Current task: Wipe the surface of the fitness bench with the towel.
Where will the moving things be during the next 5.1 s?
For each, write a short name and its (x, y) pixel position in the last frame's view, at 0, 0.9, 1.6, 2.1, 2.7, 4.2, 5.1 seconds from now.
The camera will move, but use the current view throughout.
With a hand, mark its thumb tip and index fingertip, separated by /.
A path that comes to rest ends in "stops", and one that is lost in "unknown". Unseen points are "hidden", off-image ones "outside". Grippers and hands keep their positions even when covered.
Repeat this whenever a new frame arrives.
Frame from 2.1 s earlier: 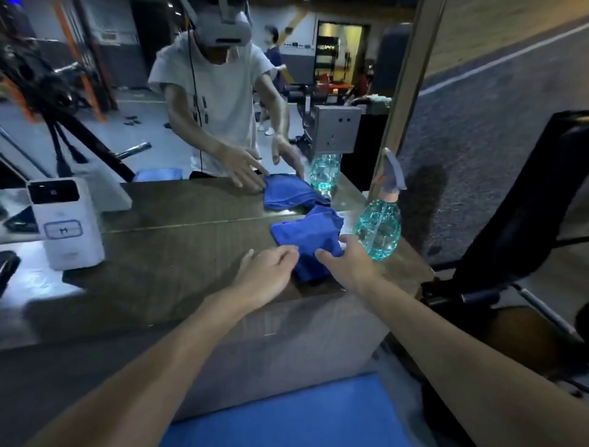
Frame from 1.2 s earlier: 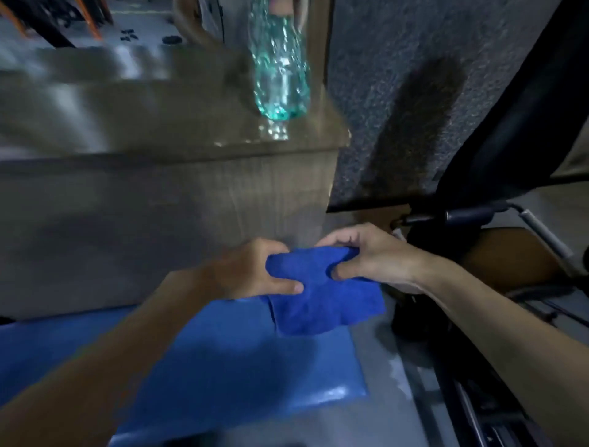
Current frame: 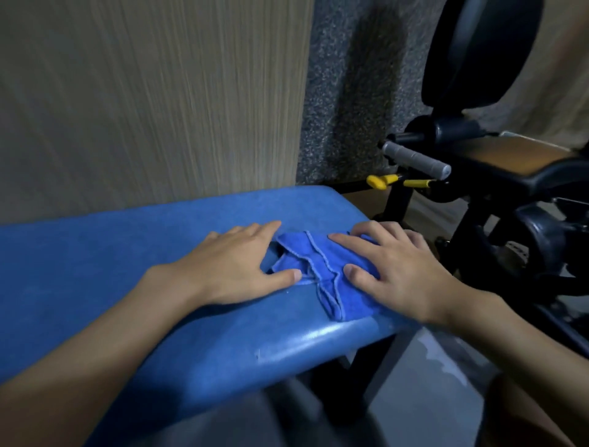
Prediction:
blue towel: (329, 272) (319, 221) (341, 253) (354, 264) (381, 273) (353, 276) (280, 193)
left hand: (302, 275)/(280, 223) (295, 294)/(267, 233) (292, 288)/(265, 232) (281, 295)/(263, 240) (275, 291)/(263, 239) (268, 279)/(254, 235) (246, 284)/(240, 237)
right hand: (347, 265)/(330, 233) (311, 219)/(308, 196) (346, 255)/(333, 223) (348, 269)/(333, 243) (338, 250)/(336, 216) (334, 293)/(314, 256) (255, 202)/(262, 189)

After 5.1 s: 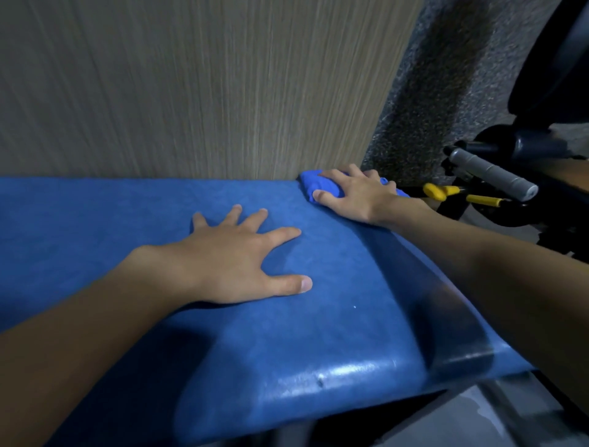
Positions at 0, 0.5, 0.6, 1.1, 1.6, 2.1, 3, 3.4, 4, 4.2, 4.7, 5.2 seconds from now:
blue towel: (342, 187) (417, 303) (429, 313) (349, 206) (353, 222) (418, 323) (336, 217) (397, 330) (308, 193) (305, 184) (352, 306) (324, 253)
left hand: (309, 287)/(299, 230) (311, 283)/(297, 230) (306, 286)/(295, 233) (283, 294)/(275, 233) (286, 294)/(273, 232) (285, 286)/(273, 233) (279, 288)/(273, 233) (279, 284)/(271, 234) (256, 289)/(252, 233) (255, 288)/(251, 233) (253, 284)/(246, 233) (232, 284)/(230, 232)
right hand: (315, 194)/(322, 180) (396, 340)/(370, 271) (419, 360)/(381, 279) (317, 211)/(318, 192) (317, 234)/(318, 208) (385, 356)/(355, 277) (302, 227)/(302, 203) (381, 376)/(342, 286) (279, 198)/(280, 181) (273, 188)/(277, 175) (309, 340)/(297, 274) (286, 265)/(282, 230)

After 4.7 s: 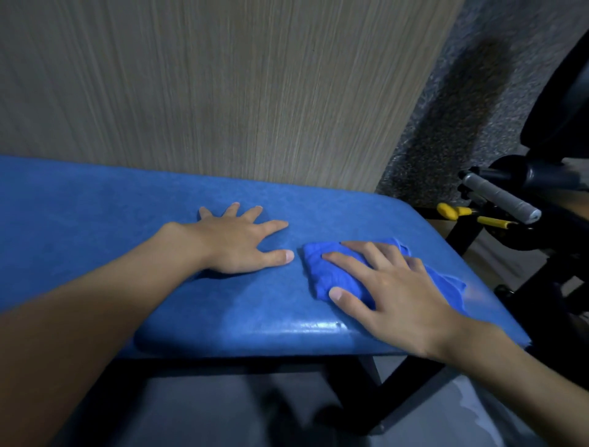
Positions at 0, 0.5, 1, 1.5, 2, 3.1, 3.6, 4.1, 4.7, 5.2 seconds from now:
blue towel: (366, 274) (346, 239) (319, 191) (354, 273) (322, 217) (336, 281) (299, 187) (311, 260) (294, 233) (284, 189)
left hand: (292, 257)/(285, 222) (277, 254)/(274, 220) (274, 254)/(275, 221) (275, 250)/(273, 220) (265, 253)/(265, 219) (253, 259)/(256, 226) (252, 262)/(257, 226) (243, 259)/(248, 226) (227, 265)/(235, 226) (227, 265)/(234, 225)
right hand: (335, 290)/(325, 251) (319, 243)/(315, 221) (293, 194)/(297, 183) (319, 291)/(311, 247) (296, 214)/(293, 200) (311, 294)/(293, 249) (281, 187)/(279, 177) (280, 279)/(273, 241) (276, 235)/(267, 212) (264, 193)/(264, 181)

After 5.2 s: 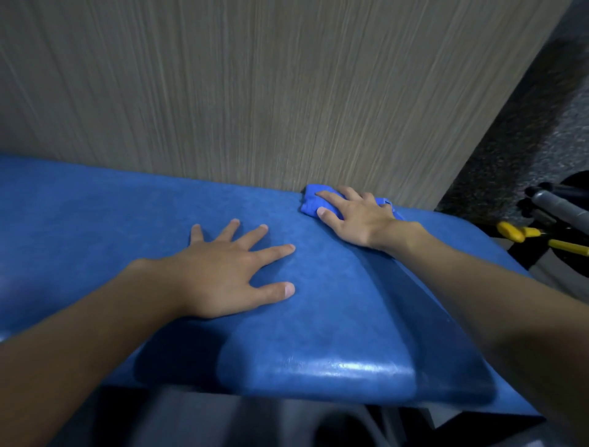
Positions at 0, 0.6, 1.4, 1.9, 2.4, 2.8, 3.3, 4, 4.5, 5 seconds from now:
blue towel: (341, 205) (383, 335) (329, 203) (343, 311) (321, 251) (314, 200) (313, 312) (306, 208) (293, 244) (292, 304)
left hand: (292, 292)/(292, 245) (276, 294)/(279, 248) (272, 293)/(283, 243) (248, 295)/(264, 250) (237, 297)/(256, 247) (234, 295)/(257, 247) (236, 293)/(254, 246) (220, 286)/(243, 241) (220, 285)/(242, 240) (207, 284)/(227, 241)
right hand: (320, 209)/(317, 195) (362, 367)/(329, 291) (308, 203)/(306, 190) (312, 349)/(295, 287) (300, 261)/(291, 231) (294, 201)/(292, 187) (281, 351)/(268, 291) (286, 204)/(280, 187) (268, 262)/(265, 228) (271, 326)/(247, 283)

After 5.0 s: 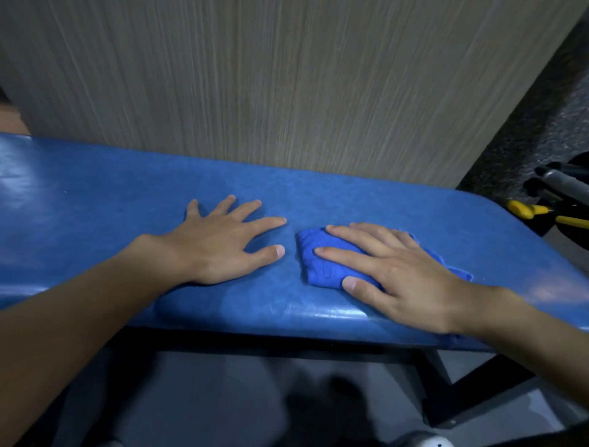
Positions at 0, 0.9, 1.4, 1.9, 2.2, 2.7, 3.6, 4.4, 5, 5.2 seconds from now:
blue towel: (361, 261) (336, 215) (345, 261) (321, 182) (320, 209) (336, 283) (306, 212) (326, 275) (292, 176) (292, 178)
left hand: (283, 248)/(285, 215) (282, 248)/(284, 215) (267, 241)/(270, 211) (265, 242)/(270, 211) (266, 242)/(270, 213) (258, 241)/(263, 211) (249, 234)/(256, 208) (355, 296)/(352, 254) (311, 182)/(310, 167) (310, 184)/(310, 174)
right hand: (346, 278)/(317, 247) (314, 235)/(299, 206) (328, 276)/(299, 245) (300, 177)/(293, 164) (297, 218)/(286, 196) (315, 303)/(283, 266) (281, 217)/(268, 195) (375, 209)/(361, 204) (369, 202)/(356, 193) (370, 200)/(358, 193)

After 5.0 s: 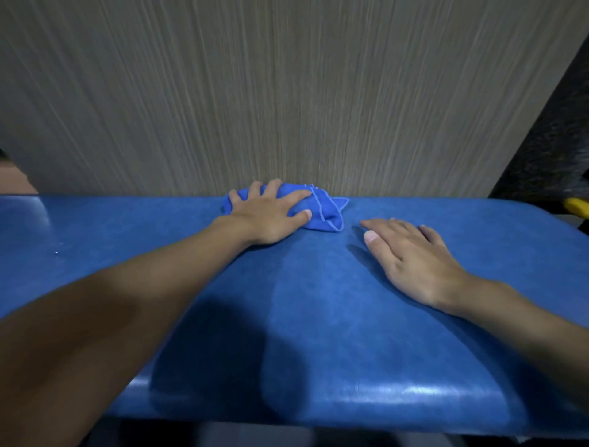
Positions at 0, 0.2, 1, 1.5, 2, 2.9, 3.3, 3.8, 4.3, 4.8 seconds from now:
blue towel: (287, 206) (287, 208) (272, 326) (269, 211) (264, 252) (257, 226) (256, 215) (234, 332) (241, 261) (249, 210)
left hand: (307, 211)/(308, 193) (306, 214)/(307, 201) (329, 339)/(312, 283) (300, 207)/(296, 192) (299, 256)/(296, 225) (284, 226)/(284, 204) (281, 220)/(281, 200) (266, 360)/(273, 281) (271, 270)/(272, 231) (274, 216)/(273, 197)
right hand: (372, 232)/(359, 219) (374, 230)/(361, 219) (356, 235)/(345, 232) (357, 244)/(340, 230) (357, 241)/(342, 232) (341, 244)/(330, 231) (342, 242)/(330, 231) (338, 239)/(330, 234) (327, 249)/(318, 228) (328, 248)/(319, 225)

